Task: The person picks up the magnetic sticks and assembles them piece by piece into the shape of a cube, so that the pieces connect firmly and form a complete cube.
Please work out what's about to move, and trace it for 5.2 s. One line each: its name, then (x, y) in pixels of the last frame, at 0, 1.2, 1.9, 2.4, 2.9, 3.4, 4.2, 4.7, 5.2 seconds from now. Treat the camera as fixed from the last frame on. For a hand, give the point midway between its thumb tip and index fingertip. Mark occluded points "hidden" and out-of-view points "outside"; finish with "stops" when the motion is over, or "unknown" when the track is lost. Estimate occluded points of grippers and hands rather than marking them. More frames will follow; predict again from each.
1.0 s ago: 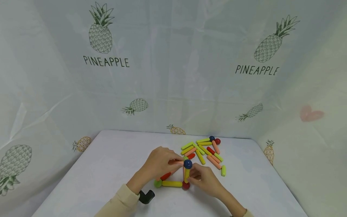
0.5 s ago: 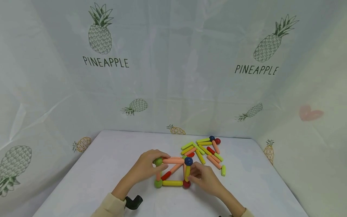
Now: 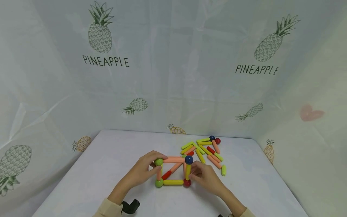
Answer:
short lime magnetic stick: (223, 171) (223, 171) (202, 169) (177, 174) (170, 169) (166, 169) stops
right hand: (190, 176) (228, 175) (204, 173) (178, 178) (170, 173) (168, 173) (169, 174) (193, 173) (212, 164)

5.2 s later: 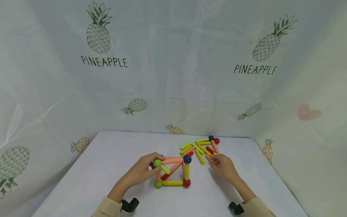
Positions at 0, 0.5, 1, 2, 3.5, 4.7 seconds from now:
long pink magnetic stick: (211, 161) (212, 163) (208, 171) (178, 179) (184, 180) (184, 179)
right hand: (211, 164) (214, 166) (211, 175) (178, 184) (182, 182) (184, 182)

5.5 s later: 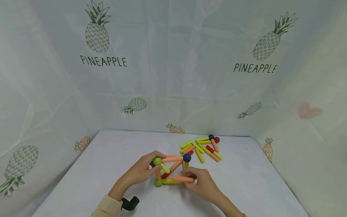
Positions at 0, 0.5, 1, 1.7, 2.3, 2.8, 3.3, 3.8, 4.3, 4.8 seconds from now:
magnetic stick and ball frame: (172, 170) (173, 169) (172, 169) (173, 170) (173, 172) (173, 169) (173, 171) (173, 171) (170, 169) (166, 166)
short lime magnetic stick: (165, 168) (166, 168) (165, 167) (166, 168) (167, 170) (167, 168) (167, 169) (165, 168) (161, 163) (156, 160)
long pink magnetic stick: (183, 179) (183, 177) (180, 175) (177, 177) (176, 177) (177, 175) (178, 177) (176, 178) (171, 175) (164, 173)
left hand: (164, 165) (164, 165) (164, 164) (165, 166) (165, 169) (165, 166) (166, 167) (164, 165) (160, 159) (155, 156)
right hand: (183, 182) (182, 181) (180, 179) (176, 181) (178, 181) (179, 178) (189, 178) (186, 188) (178, 189) (169, 187)

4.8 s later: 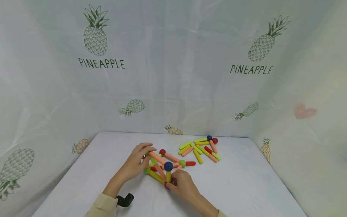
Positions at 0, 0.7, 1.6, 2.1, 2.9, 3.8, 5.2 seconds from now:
long yellow magnetic stick: (198, 157) (198, 157) (198, 157) (198, 157) (198, 157) (198, 157) (184, 161)
left hand: (153, 157) (153, 159) (164, 171) (164, 172) (161, 168) (156, 165) (156, 165)
right hand: (167, 187) (164, 186) (173, 174) (179, 169) (183, 176) (184, 177) (189, 165)

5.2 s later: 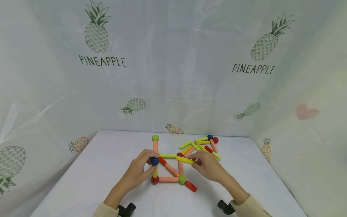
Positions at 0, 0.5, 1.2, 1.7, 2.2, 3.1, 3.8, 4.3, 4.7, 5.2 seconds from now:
long yellow magnetic stick: (185, 160) (172, 161) stops
red magnetic ball: (215, 140) (215, 140) (215, 140) (215, 140) (215, 140) (215, 140) (217, 142) (215, 142) (197, 149) (186, 159)
right hand: (191, 165) (177, 166) (175, 165) (176, 165) (186, 161) (218, 142) (218, 145) (216, 144) (198, 152) (187, 163)

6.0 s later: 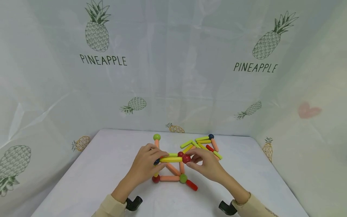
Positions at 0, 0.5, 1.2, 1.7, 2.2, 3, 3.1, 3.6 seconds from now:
long yellow magnetic stick: (202, 146) (202, 146) (202, 146) (202, 146) (203, 149) (203, 153) stops
left hand: (168, 163) (181, 161) stops
right hand: (187, 162) (187, 162) (200, 157) (211, 154) (209, 153) (210, 156) (209, 156) (207, 159)

